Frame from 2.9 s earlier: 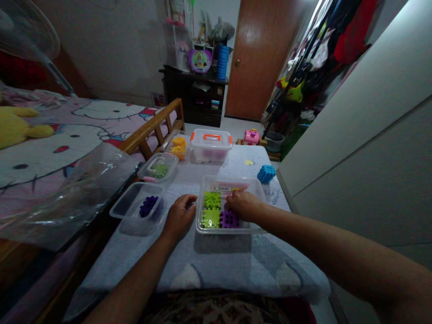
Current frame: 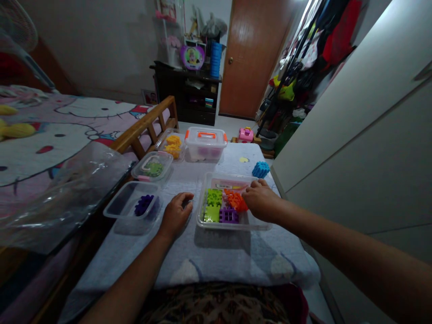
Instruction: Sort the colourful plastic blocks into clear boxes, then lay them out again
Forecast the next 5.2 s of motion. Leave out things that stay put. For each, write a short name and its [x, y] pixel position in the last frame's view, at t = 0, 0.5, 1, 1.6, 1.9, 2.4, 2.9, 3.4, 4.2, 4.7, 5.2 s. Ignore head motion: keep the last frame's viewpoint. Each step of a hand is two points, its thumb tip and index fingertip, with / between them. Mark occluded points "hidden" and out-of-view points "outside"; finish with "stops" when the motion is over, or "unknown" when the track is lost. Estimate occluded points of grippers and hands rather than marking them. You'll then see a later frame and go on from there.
right hand: [249, 201]/[246, 203] [245, 205]/[246, 205] [244, 202]/[245, 203] [252, 198]/[251, 201] [251, 194]/[245, 195] [243, 199]/[242, 202] [242, 204]/[235, 189] unknown

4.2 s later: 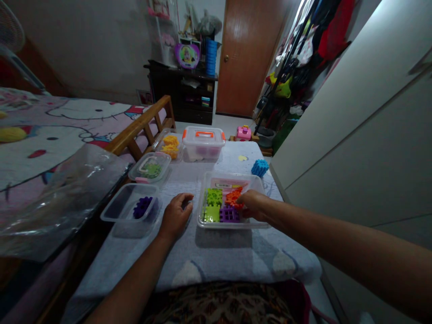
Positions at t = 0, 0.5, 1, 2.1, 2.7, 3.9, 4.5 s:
left hand: [191, 204]/[193, 199] [191, 204]/[193, 199] [191, 204]/[193, 198] [192, 204]/[195, 199] [202, 216]/[204, 212] [197, 211]/[201, 206] [198, 215]/[203, 208]

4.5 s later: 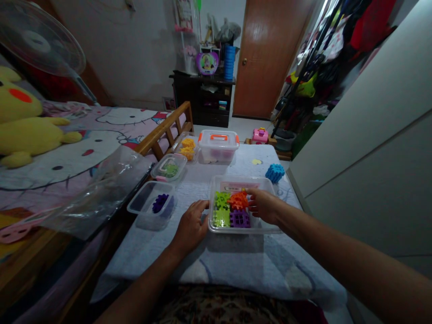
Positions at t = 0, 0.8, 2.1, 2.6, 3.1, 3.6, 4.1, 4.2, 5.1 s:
left hand: [209, 216]/[214, 210] [211, 217]/[215, 207] [227, 176]/[230, 170] [249, 168]/[252, 166] [245, 166]/[246, 164] [244, 164]/[243, 161] [273, 182]/[276, 164] [276, 183]/[276, 165] [274, 179]/[272, 170]

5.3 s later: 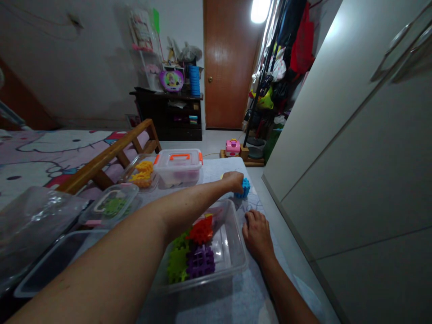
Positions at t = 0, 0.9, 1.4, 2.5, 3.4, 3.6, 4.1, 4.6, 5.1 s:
stack of blue blocks: [244, 184] [215, 234] [225, 240] [225, 249] [226, 254] stops
left hand: [241, 194]/[239, 184] [208, 250]/[215, 222] [217, 254]/[220, 234] [224, 265]/[221, 244] [215, 261]/[222, 248] [218, 252]/[225, 244] [213, 252]/[226, 240] [217, 256]/[227, 241] [217, 258]/[227, 242]

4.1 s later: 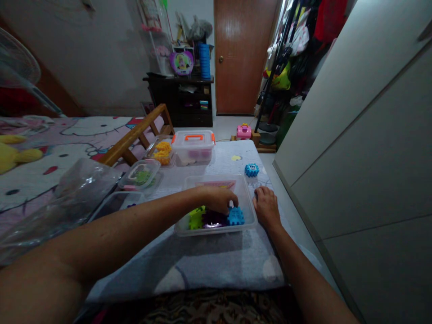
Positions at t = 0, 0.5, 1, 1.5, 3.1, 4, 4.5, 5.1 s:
stack of blue blocks with white window: [251, 170] [251, 170] [251, 170] [251, 170] hidden [256, 157] [234, 185] [238, 197]
left hand: [226, 215]/[237, 208] [229, 217]/[238, 209] [228, 219]/[237, 210] [232, 206]/[239, 198] unknown

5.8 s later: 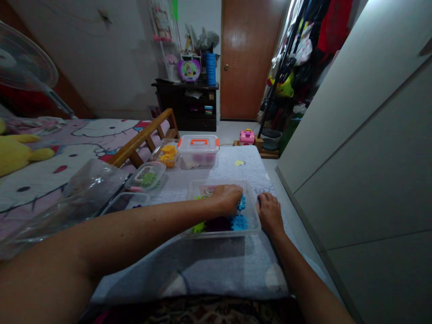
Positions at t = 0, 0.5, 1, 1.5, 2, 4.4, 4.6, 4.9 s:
stack of blue blocks with white window: [240, 203] [239, 208] [240, 208] [238, 207] [237, 207] [234, 210] stops
left hand: [236, 211]/[238, 198] [232, 212]/[239, 202] [232, 209]/[239, 202] [230, 211]/[239, 200] [227, 208]/[236, 204] unknown

